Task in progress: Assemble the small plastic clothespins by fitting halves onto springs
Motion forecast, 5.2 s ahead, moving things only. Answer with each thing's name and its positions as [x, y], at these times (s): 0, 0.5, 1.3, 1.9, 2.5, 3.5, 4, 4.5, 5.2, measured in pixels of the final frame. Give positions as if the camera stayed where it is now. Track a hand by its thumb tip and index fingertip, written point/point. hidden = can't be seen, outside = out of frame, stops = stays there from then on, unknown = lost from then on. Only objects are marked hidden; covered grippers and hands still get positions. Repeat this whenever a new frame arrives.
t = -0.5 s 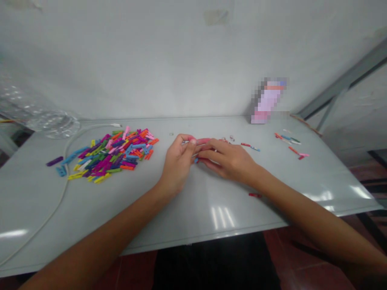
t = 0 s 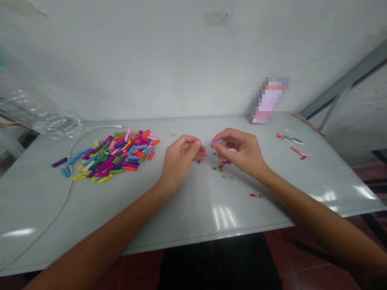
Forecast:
light blue clothespin half: [215, 145] [208, 146] [209, 147] [209, 149] [208, 147] [207, 151] [209, 153] stops
left hand: [204, 142]/[200, 144] [209, 147]/[206, 145] [208, 148]/[205, 146] [208, 148]/[205, 147] [207, 147]/[204, 146] [207, 152]/[204, 151] [210, 153]/[208, 152] stops
right hand: [210, 147]/[213, 144] [210, 152]/[210, 145] [211, 151]/[212, 146] [210, 153]/[211, 149] [210, 151]/[209, 148] [207, 154]/[208, 153] [210, 154]/[207, 153] [214, 156]/[209, 154] [213, 159]/[210, 156]

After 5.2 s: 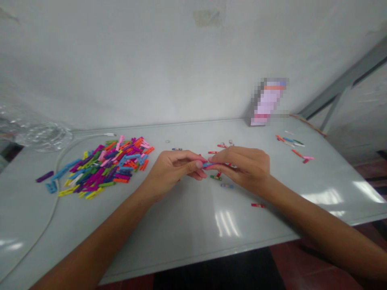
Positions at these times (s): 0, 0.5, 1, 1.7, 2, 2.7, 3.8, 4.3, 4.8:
light blue clothespin half: [207, 164] [208, 168] [208, 169] [207, 169] [207, 169] [209, 170] [209, 174] [206, 175] [209, 167]
left hand: [208, 164]/[206, 164] [210, 167]/[207, 170] [212, 169]/[208, 170] [211, 168]/[207, 170] [211, 169]/[206, 171] [211, 168]/[207, 173] [214, 169]/[207, 176] [212, 169]/[205, 173] [210, 166]/[207, 170]
right hand: [210, 169]/[207, 166] [210, 168]/[208, 168] [209, 168]/[208, 169] [207, 166]/[209, 168] [207, 166]/[209, 169] stops

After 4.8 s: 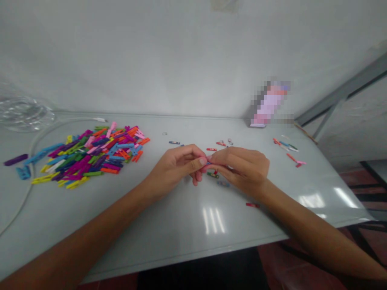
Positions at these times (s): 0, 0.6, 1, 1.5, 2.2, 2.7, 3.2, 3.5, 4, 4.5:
light blue clothespin half: [209, 163] [203, 156] [206, 157] [205, 157] [201, 152] [205, 155] [207, 158] [209, 161] stops
light blue clothespin half: hidden [257, 156] [257, 156] [257, 156] [257, 156] [249, 152] [261, 157] [248, 157] [253, 140] [258, 122]
left hand: [210, 162]/[206, 166] [205, 156]/[201, 156] [206, 158]/[203, 160] [206, 157]/[204, 161] [203, 153]/[198, 157] [207, 160]/[204, 157] [209, 161]/[205, 161] [213, 166]/[206, 165] stops
right hand: [207, 166]/[208, 167] [202, 162]/[202, 155] [207, 160]/[203, 160] [210, 160]/[205, 159] [208, 154]/[204, 147] [252, 154]/[247, 152] [260, 155]/[258, 155] [249, 158]/[247, 152] [265, 128]/[260, 115] [257, 125]/[253, 122]

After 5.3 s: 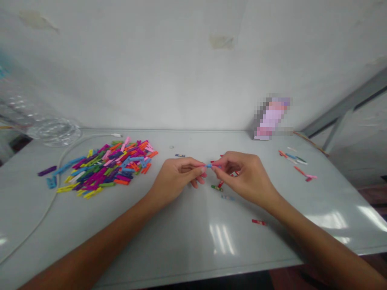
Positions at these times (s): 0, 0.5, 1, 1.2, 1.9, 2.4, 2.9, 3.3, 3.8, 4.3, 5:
light blue clothespin half: [210, 166] [207, 166] [209, 169] [209, 169] [207, 169] [208, 170] [207, 173] [208, 173] [203, 170] [203, 175] [204, 170]
left hand: [207, 170]/[207, 171] [207, 171]/[204, 174] [211, 173]/[206, 176] [213, 172]/[207, 175] [207, 175]/[206, 177] [205, 175]/[205, 179] [204, 176]/[205, 180] [207, 174]/[204, 176] [211, 169]/[203, 176] [215, 174]/[205, 178] [211, 169]/[204, 175]
right hand: [213, 169]/[214, 171] [210, 169]/[210, 173] [213, 168]/[210, 170] [212, 169]/[210, 170] [214, 169]/[210, 173] [217, 170]/[211, 175] [214, 170]/[211, 175] [208, 170]/[210, 174] [210, 172]/[206, 173] [207, 176]/[204, 176] [212, 171]/[204, 170]

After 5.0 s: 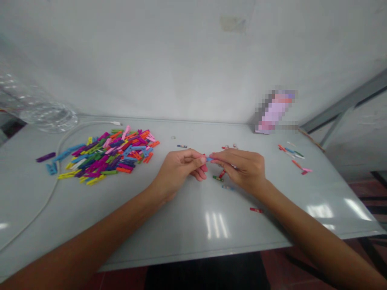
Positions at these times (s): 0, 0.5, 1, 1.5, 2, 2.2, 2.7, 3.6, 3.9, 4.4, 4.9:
light blue clothespin half: [208, 160] [209, 159] [211, 156] [210, 157] [208, 160] [209, 157] [211, 160] [212, 160] [214, 161] stops
left hand: [215, 159]/[206, 165] [215, 158]/[208, 163] [216, 163]/[211, 160] [217, 163]/[209, 171] [216, 161]/[209, 165] [215, 159]/[209, 163] [215, 166]/[210, 170] [212, 163]/[215, 162] [213, 164]/[215, 162] [213, 163]/[211, 160] [213, 160]/[208, 162]
right hand: [214, 162]/[207, 160] [216, 158]/[206, 159] [214, 167]/[209, 149] [204, 173]/[204, 150] [205, 171]/[203, 154] [206, 171]/[204, 153] [214, 167]/[207, 157] [217, 162]/[217, 161] [219, 167]/[218, 162] stops

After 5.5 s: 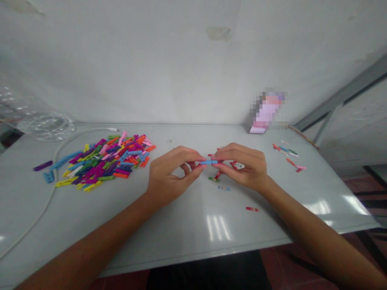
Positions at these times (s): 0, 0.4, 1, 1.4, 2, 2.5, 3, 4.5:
left hand: [205, 165]/[206, 165] [203, 163]/[203, 161] [71, 130]/[95, 128] [191, 157]/[195, 156] [181, 154]/[187, 155] [169, 148]/[174, 152] [169, 149]/[173, 153] [206, 182]/[215, 172]
right hand: [213, 169]/[211, 164] [228, 139]/[224, 137] [229, 138]/[223, 137] [232, 136]/[226, 135] [266, 185]/[258, 174] [266, 187]/[259, 177] [268, 188]/[260, 178] [277, 186]/[271, 181]

